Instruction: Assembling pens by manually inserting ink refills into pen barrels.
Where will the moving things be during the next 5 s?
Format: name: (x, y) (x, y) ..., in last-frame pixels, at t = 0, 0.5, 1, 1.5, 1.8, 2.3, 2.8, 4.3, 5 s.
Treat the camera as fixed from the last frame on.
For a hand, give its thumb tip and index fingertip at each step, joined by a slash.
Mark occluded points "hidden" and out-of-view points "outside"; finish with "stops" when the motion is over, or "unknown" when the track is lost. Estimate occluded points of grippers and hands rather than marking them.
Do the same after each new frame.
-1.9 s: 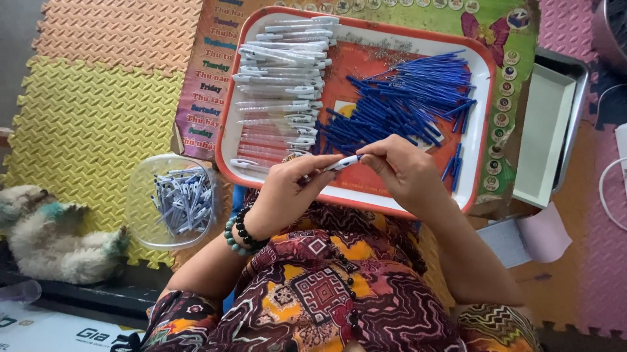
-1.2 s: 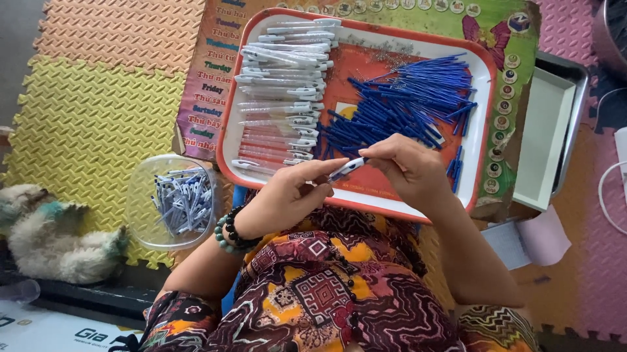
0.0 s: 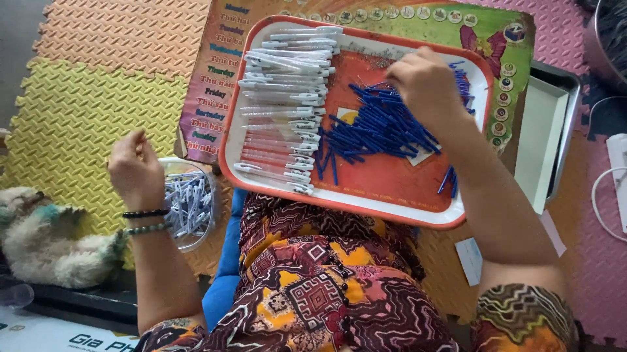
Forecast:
white and clear pen barrel: hidden hidden (302, 124) (322, 144) (326, 143) (336, 99) (335, 95) (339, 153) (340, 158)
left hand: (152, 147)/(151, 138) (268, 132)/(278, 122) (297, 142)/(295, 127) (323, 166)/(325, 144) (328, 166)/(330, 145) (348, 123)/(340, 97) (345, 118)/(338, 94) (332, 172)/(339, 147) (328, 174)/(338, 156)
right hand: (387, 77)/(387, 78) (363, 84)/(369, 82) (373, 88)/(365, 78) (377, 89)/(388, 89) (380, 81)/(379, 85) (361, 102)/(368, 101) (364, 100)/(369, 93) (439, 127)/(444, 123) (454, 130)/(451, 126)

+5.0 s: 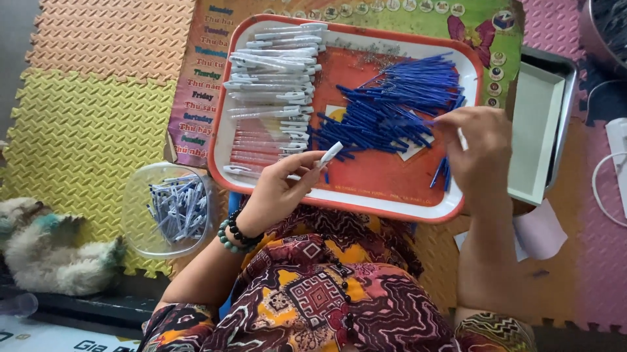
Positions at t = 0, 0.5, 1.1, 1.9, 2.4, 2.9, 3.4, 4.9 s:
white and clear pen barrel: (328, 156) (332, 162) (316, 156) (327, 163) (334, 169) (340, 168) (342, 164) hidden
thin blue ink refill: (419, 123) (376, 147) hidden hidden hidden hidden hidden hidden
short blue pen plunger: hidden hidden hidden (351, 154) (357, 156) (365, 157) (365, 155) hidden
left hand: (317, 173)/(327, 154) (321, 174)/(330, 157) (313, 172)/(320, 149) (316, 174)/(325, 154) (319, 179)/(331, 162) (324, 175)/(334, 161) (324, 175)/(333, 160) (153, 134)/(154, 117)
right hand: (443, 123)/(439, 120) (410, 138)/(403, 135) (364, 148)/(353, 149) (367, 149)/(363, 144) (372, 147)/(365, 145) (367, 160)/(372, 144) (370, 154)/(370, 150) (390, 95)/(397, 92)

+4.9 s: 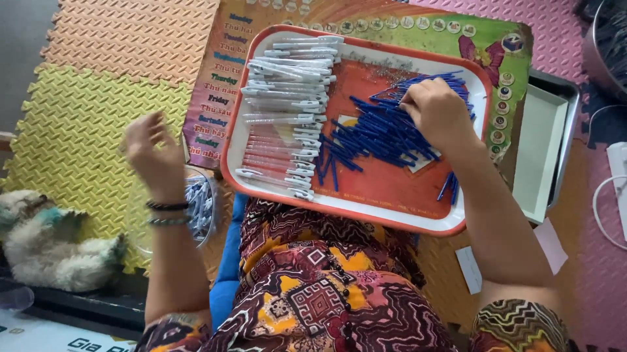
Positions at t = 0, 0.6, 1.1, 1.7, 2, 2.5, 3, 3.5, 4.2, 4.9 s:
white and clear pen barrel: hidden (314, 126) (351, 176) (334, 164) (336, 166) (338, 164) (341, 163) (342, 163) (349, 174) (316, 153)
thin blue ink refill: hidden hidden hidden hidden hidden hidden (411, 148) (389, 156) (391, 156) hidden
left hand: (167, 132)/(170, 116) (296, 146)/(306, 132) (337, 189)/(348, 176) (323, 183)/(332, 165) (326, 183)/(333, 165) (327, 182)/(336, 164) (328, 179)/(335, 158) (328, 179)/(335, 160) (331, 185)/(343, 168) (315, 175)/(308, 134)
right hand: (401, 107)/(408, 104) (404, 149)/(411, 138) (368, 159)/(377, 152) (448, 136)/(449, 133) (441, 142)/(450, 140) (437, 147)/(445, 144) (436, 153)/(442, 151) (425, 154)/(427, 151) (413, 144)/(416, 141) (422, 120)/(424, 107)

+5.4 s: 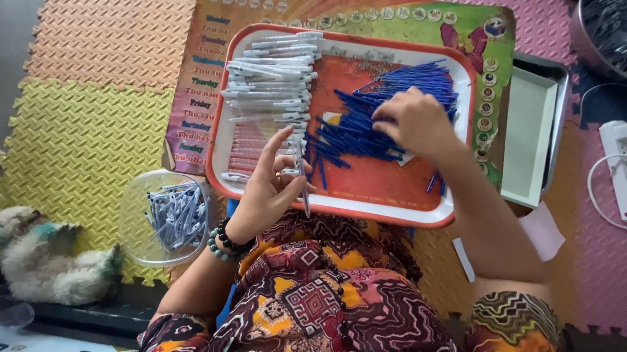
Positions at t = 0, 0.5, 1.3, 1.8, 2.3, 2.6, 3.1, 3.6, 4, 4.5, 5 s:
white and clear pen barrel: (300, 161) (303, 159) (320, 162) (331, 172) (335, 175) (337, 174) (336, 173) (221, 142) hidden hidden hidden
short blue pen plunger: hidden hidden (345, 149) (352, 154) (357, 154) (358, 155) hidden hidden hidden hidden hidden
left hand: (301, 182)/(288, 130) (304, 177)/(299, 137) (312, 181)/(320, 152) (320, 187)/(329, 166) (324, 190)/(331, 169) (325, 190)/(332, 169) (322, 187)/(328, 167) (223, 170)/(222, 151) (180, 212)/(177, 204) (195, 126)/(197, 115) (261, 126)/(265, 121)
right hand: (376, 123)/(380, 116) (371, 101)/(373, 94) (357, 150)/(354, 142) (360, 148)/(362, 132) (364, 143)/(365, 137) (361, 149)/(359, 139) (357, 156)/(353, 156) (473, 86)/(485, 76) (417, 127)/(418, 125) (416, 127)/(420, 125) (450, 117)/(455, 113)

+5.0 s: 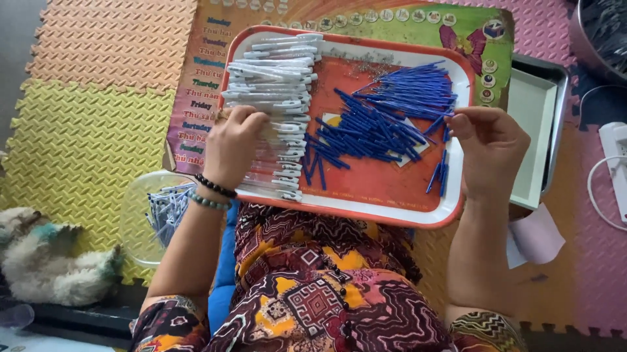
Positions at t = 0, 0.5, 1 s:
white and clear pen barrel: hidden (319, 149) (302, 138)
thin blue ink refill: (431, 110) (377, 134) hidden
left hand: (262, 124)/(267, 119) (300, 160)/(308, 150) (287, 159)/(292, 146)
right hand: (452, 115)/(457, 111) (420, 125)/(423, 127) (440, 99)/(443, 102)

